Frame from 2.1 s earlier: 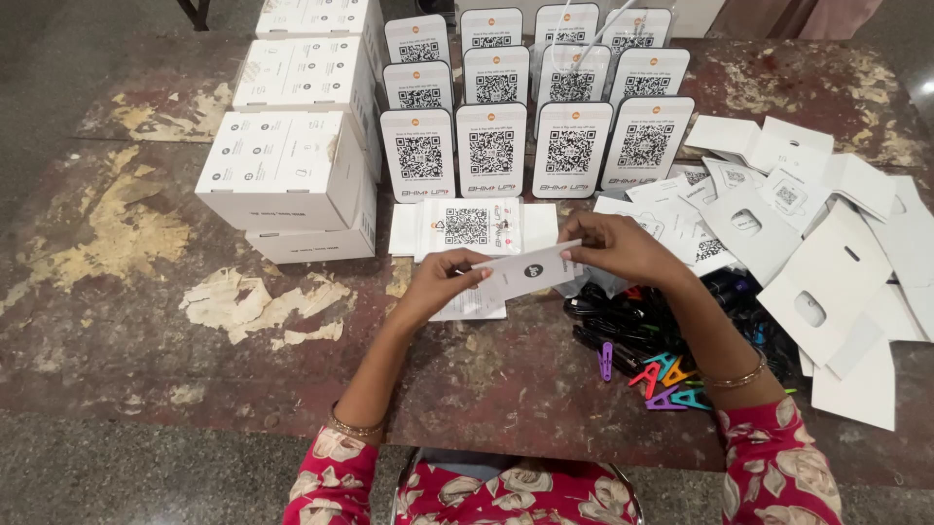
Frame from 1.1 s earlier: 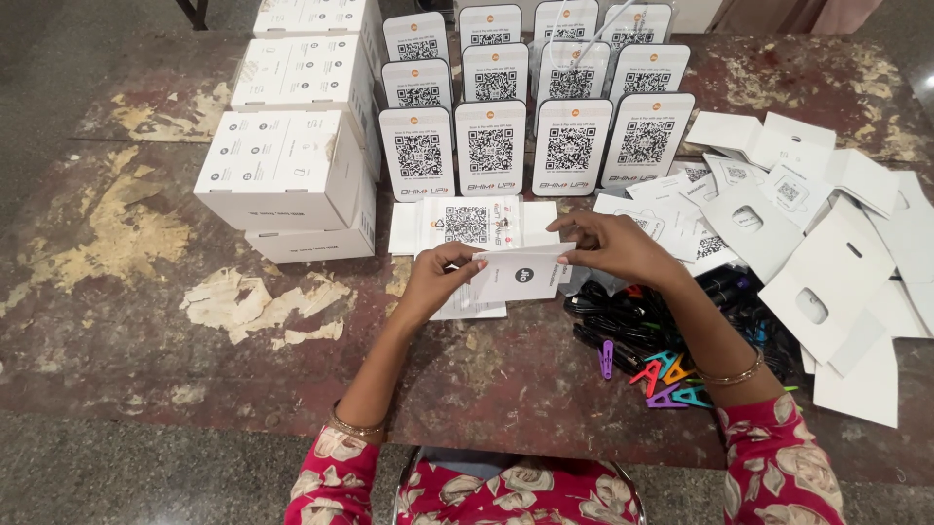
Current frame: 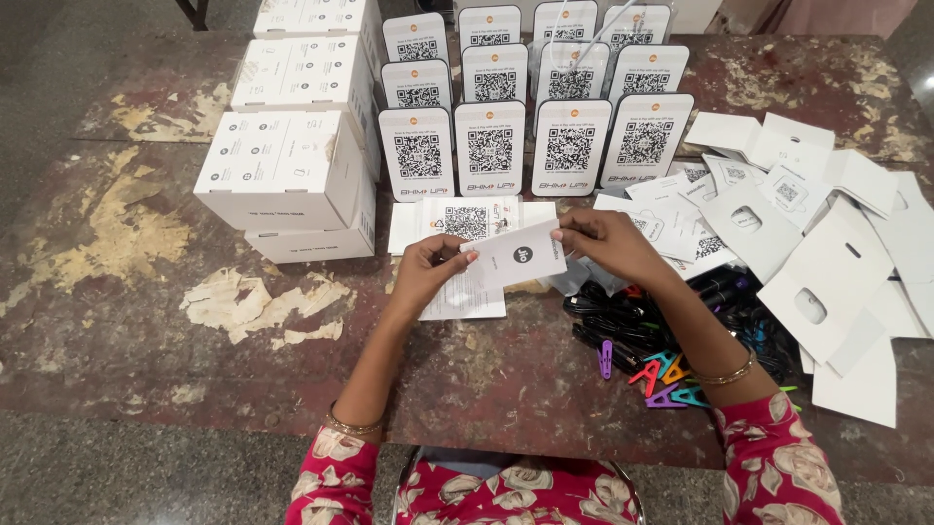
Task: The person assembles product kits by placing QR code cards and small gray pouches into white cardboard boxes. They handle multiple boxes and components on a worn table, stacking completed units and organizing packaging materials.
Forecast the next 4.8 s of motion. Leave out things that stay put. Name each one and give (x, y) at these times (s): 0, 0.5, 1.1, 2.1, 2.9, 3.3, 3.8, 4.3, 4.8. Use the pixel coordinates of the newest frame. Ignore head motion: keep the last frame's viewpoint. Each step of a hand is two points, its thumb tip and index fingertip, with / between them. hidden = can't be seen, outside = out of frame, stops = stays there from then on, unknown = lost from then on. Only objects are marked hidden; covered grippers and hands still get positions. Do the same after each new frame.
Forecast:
white folded Jio leaflet: (515, 255) (491, 268) (475, 285) (461, 290) stops
white folded leaflet with QR diagram: (647, 222) (647, 222) (647, 222) (647, 222) (647, 222) (647, 222) (633, 228) (567, 242) (520, 240)
left hand: (474, 257)/(470, 252) (453, 253)/(450, 250) (431, 261)/(434, 262) (422, 271)/(420, 270) (470, 334)/(464, 261) (467, 336)/(464, 264) (493, 316)/(493, 262) (509, 305)/(507, 249) (485, 260)/(493, 246)
right hand: (556, 236)/(553, 236) (536, 257)/(531, 240) (519, 274)/(515, 252) (514, 282)/(507, 265) (504, 345)/(496, 287) (500, 330)/(499, 288) (611, 248)/(599, 218) (580, 220)/(582, 202) (557, 236)/(557, 224)

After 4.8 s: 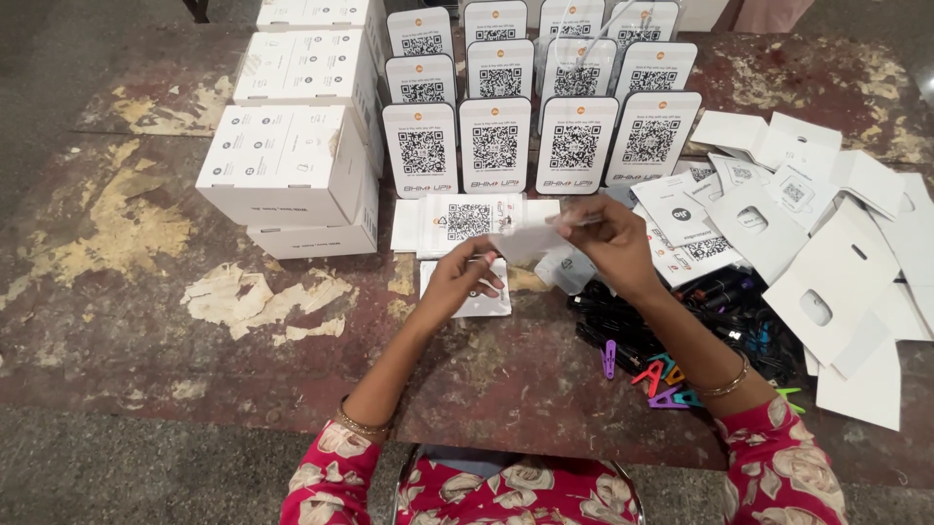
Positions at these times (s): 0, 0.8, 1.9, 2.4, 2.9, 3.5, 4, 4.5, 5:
white folded leaflet with QR diagram: (528, 236) (511, 274) (505, 261) (506, 260) (501, 260) (489, 269) (468, 291) stops
left hand: (489, 257)/(497, 242) (499, 268)/(509, 267) (474, 261)/(474, 248) (472, 258)/(481, 236) (462, 253)/(466, 240) (451, 262)/(456, 245) (432, 274)/(433, 261) stops
right hand: (562, 233)/(563, 221) (538, 253)/(528, 222) (539, 262)/(528, 237) (544, 253)/(525, 220) (538, 256)/(531, 216) (529, 256)/(526, 240) (511, 288)/(502, 253) (513, 286)/(505, 258) (506, 300)/(502, 275)

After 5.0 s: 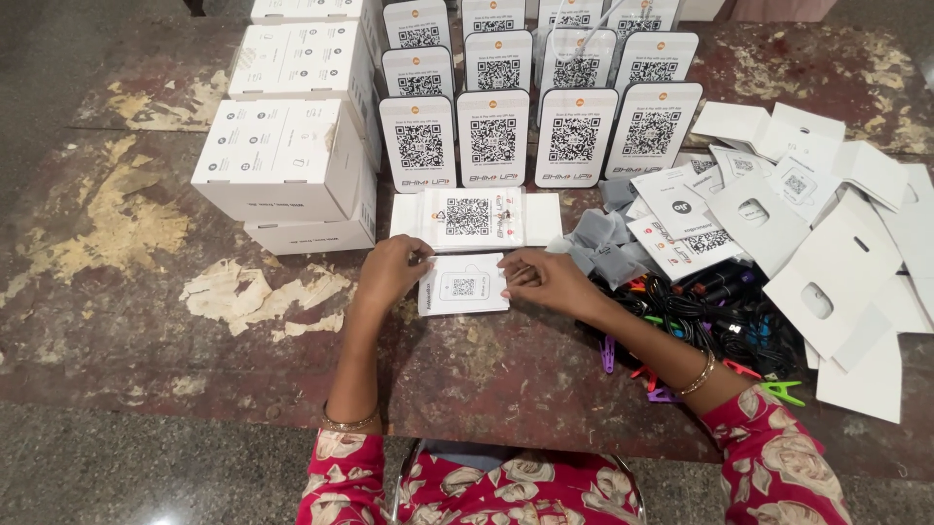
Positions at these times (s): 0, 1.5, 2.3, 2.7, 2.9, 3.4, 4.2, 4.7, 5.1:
white folded Jio leaflet: (679, 206) (537, 283) (493, 246) (514, 280) (508, 303) (512, 238) (470, 282) stops
left hand: (430, 265)/(427, 254) (498, 272)/(504, 264) (454, 261)/(460, 254) (471, 275)/(460, 279) (473, 288)/(464, 291) (471, 265)/(476, 240) (435, 278)/(433, 259) stops
right hand: (506, 294)/(502, 268) (537, 261)/(528, 232) (531, 267)/(529, 233) (552, 239)/(503, 269) (519, 289)/(501, 275) (528, 245)/(543, 206) (503, 289)/(500, 257) stops

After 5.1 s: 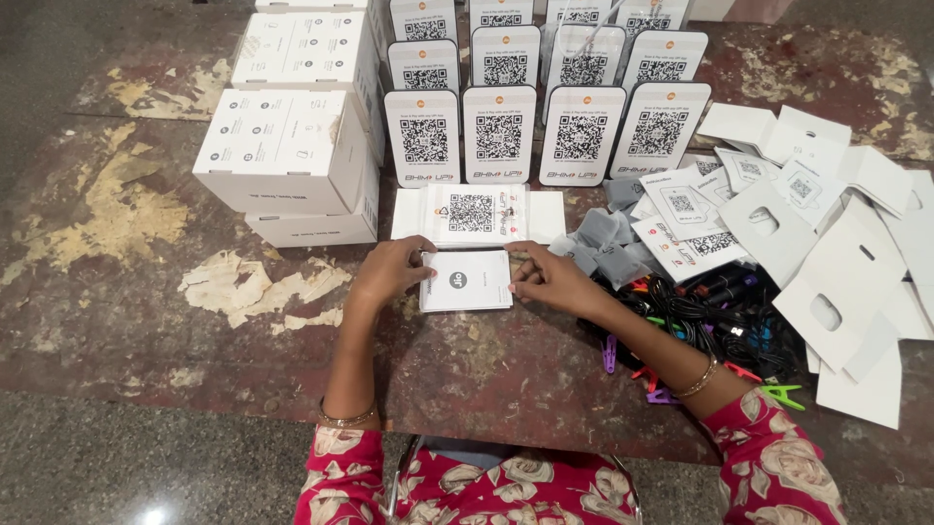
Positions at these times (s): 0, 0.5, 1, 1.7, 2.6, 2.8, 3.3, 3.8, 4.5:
white folded leaflet with QR diagram: (680, 203) (680, 203) (674, 193) (578, 241) (480, 261) (470, 272) (466, 280) (466, 279) (463, 287)
left hand: (432, 276)/(431, 253) (434, 268)/(429, 247) (453, 257)/(452, 242) (496, 259)/(497, 232) (452, 247)/(462, 229) (437, 256)/(442, 239) (439, 267)/(431, 250) (439, 266)/(431, 250) (465, 276)/(466, 254)
right hand: (511, 288)/(506, 249) (523, 271)/(515, 240) (636, 206)/(653, 183) (583, 213)/(579, 167) (528, 257)/(522, 222) (519, 272)/(509, 242) (514, 278)/(506, 248) (516, 277)/(509, 248) (531, 262)/(522, 237)

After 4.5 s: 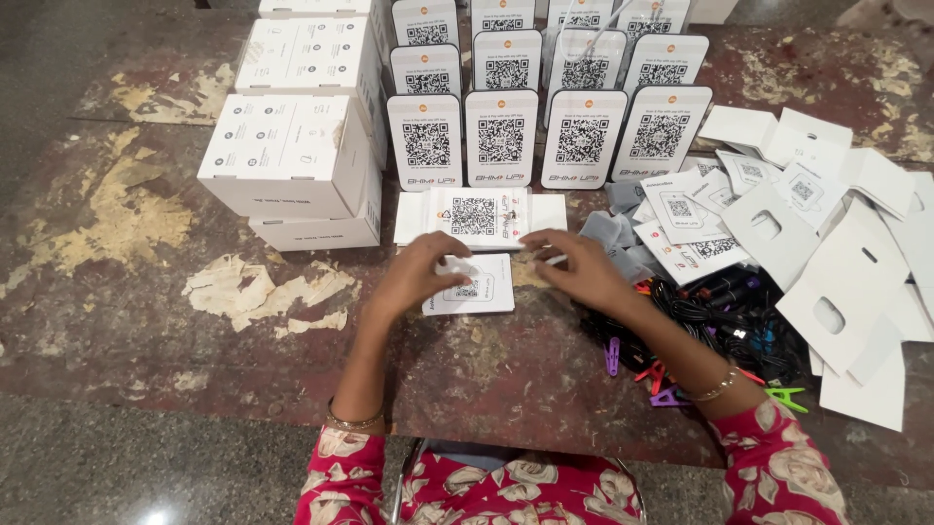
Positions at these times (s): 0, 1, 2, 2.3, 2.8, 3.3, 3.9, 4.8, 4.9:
white folded leaflet with QR diagram: (680, 209) (602, 205) (507, 258) (493, 266) (472, 285) stops
left hand: (469, 281)/(470, 259) (507, 284)/(511, 270) (475, 245)/(482, 240) (461, 246)/(463, 236) (448, 265)/(447, 257) stops
right hand: (535, 267)/(526, 242) (627, 207)/(622, 181) (547, 242)/(546, 210) (535, 254)/(532, 228) (523, 282)/(513, 254) (520, 290)/(514, 253) (512, 317)/(502, 280) (512, 316)/(503, 280) (513, 306)/(506, 274)

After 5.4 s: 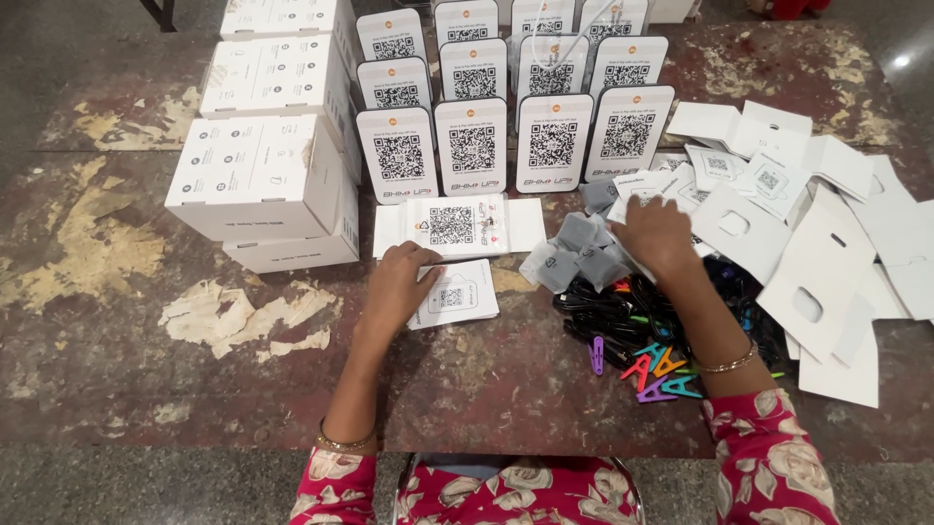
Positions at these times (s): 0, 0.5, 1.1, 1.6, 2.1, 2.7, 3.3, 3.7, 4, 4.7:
white folded leaflet with QR diagram: (648, 198) (559, 208) (479, 256) (475, 257) (473, 265) (474, 268) (470, 271) (459, 289) stops
left hand: (439, 270)/(436, 260) (445, 268)/(442, 260) (451, 259)/(451, 228) (445, 256)/(455, 252) (441, 271)/(442, 261) (440, 272)/(437, 272) (432, 268)/(427, 263) (420, 279)/(419, 268) (415, 284)/(410, 271) (419, 274)/(413, 259)
right hand: (611, 226)/(636, 201) (588, 211)/(573, 172) (509, 273)/(495, 281) (517, 259)/(515, 223) (516, 268)/(510, 237) (512, 266)/(505, 240) (512, 268)/(506, 240) (500, 286)/(493, 244) (499, 289)/(493, 252) (493, 328)/(478, 276)

